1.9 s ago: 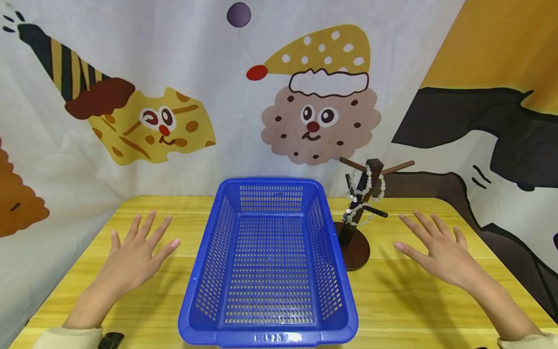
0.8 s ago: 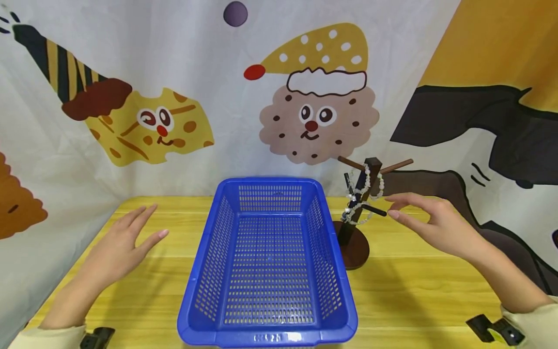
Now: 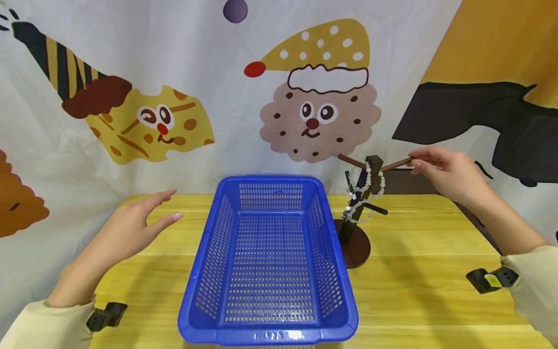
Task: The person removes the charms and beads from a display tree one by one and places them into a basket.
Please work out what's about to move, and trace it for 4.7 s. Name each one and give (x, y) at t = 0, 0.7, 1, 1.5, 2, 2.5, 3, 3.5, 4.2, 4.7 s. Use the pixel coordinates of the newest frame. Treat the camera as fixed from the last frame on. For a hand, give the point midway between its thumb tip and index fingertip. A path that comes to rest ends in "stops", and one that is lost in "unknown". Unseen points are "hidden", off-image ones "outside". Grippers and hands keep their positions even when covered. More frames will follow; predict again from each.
clear bead bracelet with bow charm: (357, 211) (357, 211) (357, 211) (357, 211) (360, 212) (361, 214) (367, 217) (360, 210) (292, 203) (283, 220)
left hand: (178, 203) (274, 167) (313, 185) (348, 202) (359, 210) (362, 211) (368, 215) (357, 203) (289, 197) (282, 215)

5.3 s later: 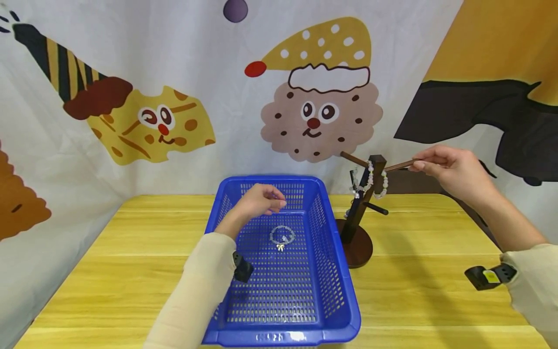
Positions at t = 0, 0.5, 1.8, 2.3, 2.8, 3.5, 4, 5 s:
pale pink bead bracelet with charms: (367, 179) (367, 179) (370, 178) (370, 180) (368, 182) (358, 176) (330, 166) (286, 202)
left hand: (287, 204) (314, 190) (375, 186) (375, 184) (372, 182) (361, 172) (332, 158) (289, 198)

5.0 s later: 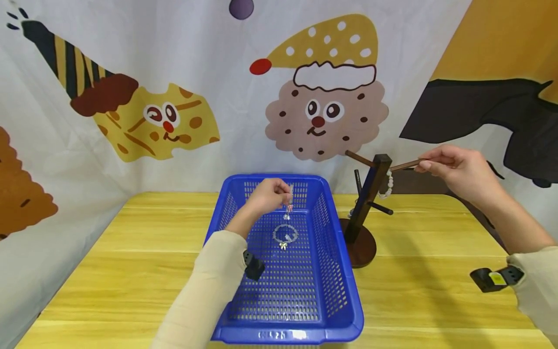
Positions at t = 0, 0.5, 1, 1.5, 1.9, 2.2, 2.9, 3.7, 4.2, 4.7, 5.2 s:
pale pink bead bracelet with charms: (289, 201) (285, 218) (291, 228) stops
left hand: (293, 197) (288, 213) (288, 212) (291, 209) (297, 199) (307, 183) (349, 155) (350, 154) (349, 154) (337, 160) (318, 177)
right hand: (424, 163) (423, 164) (423, 163) (424, 164) (424, 163) (424, 163) (424, 163) (419, 180) (388, 217) (388, 217) (395, 216)

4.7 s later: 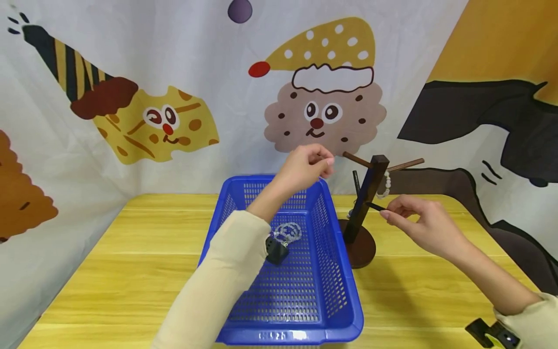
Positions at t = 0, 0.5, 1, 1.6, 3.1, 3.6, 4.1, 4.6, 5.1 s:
dark wooden display tree: (363, 206) (361, 206) (361, 207) (365, 209) (371, 213) stops
blue charm keyring: (350, 213) (350, 213) (350, 213) (350, 213) (350, 213) (350, 213) (357, 228) stops
left hand: (336, 161) (317, 178) (326, 182) (334, 191) (349, 213) (362, 217) (371, 219) stops
right hand: (386, 218) (393, 216) (402, 211) (408, 203) (404, 189) stops

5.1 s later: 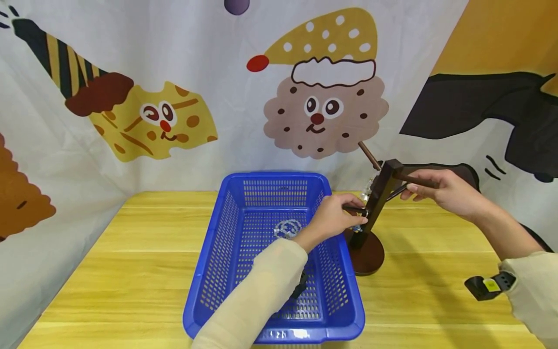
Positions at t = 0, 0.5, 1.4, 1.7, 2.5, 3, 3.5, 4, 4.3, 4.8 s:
blue charm keyring: (357, 226) (346, 223) (319, 205) (307, 204) (286, 220) (266, 231) stops
left hand: (369, 214) (358, 213) (327, 194) (314, 190) (293, 210) (298, 204) (302, 204) (303, 204) (304, 202) (319, 194)
right hand: (407, 186) (407, 186) (408, 188) (408, 188) (407, 187) (408, 188) (408, 188) (421, 178) (435, 177) (427, 188)

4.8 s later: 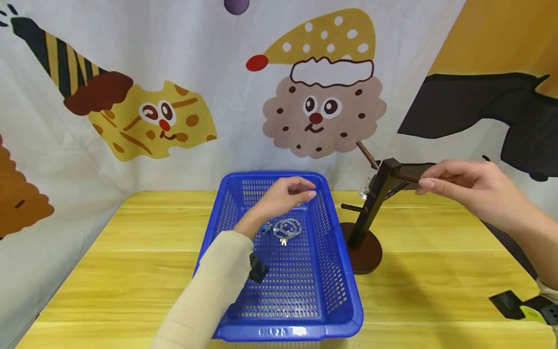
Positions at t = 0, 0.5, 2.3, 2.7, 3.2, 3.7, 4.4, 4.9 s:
white bead bracelet with silver charm: (367, 186) (367, 186) (359, 180) (343, 169) (335, 163) (318, 165) (292, 191) (281, 203)
left hand: (318, 192) (329, 186) (363, 179) (347, 169) (336, 163) (320, 162) (293, 188) (284, 202)
right hand: (424, 185) (435, 179) unknown

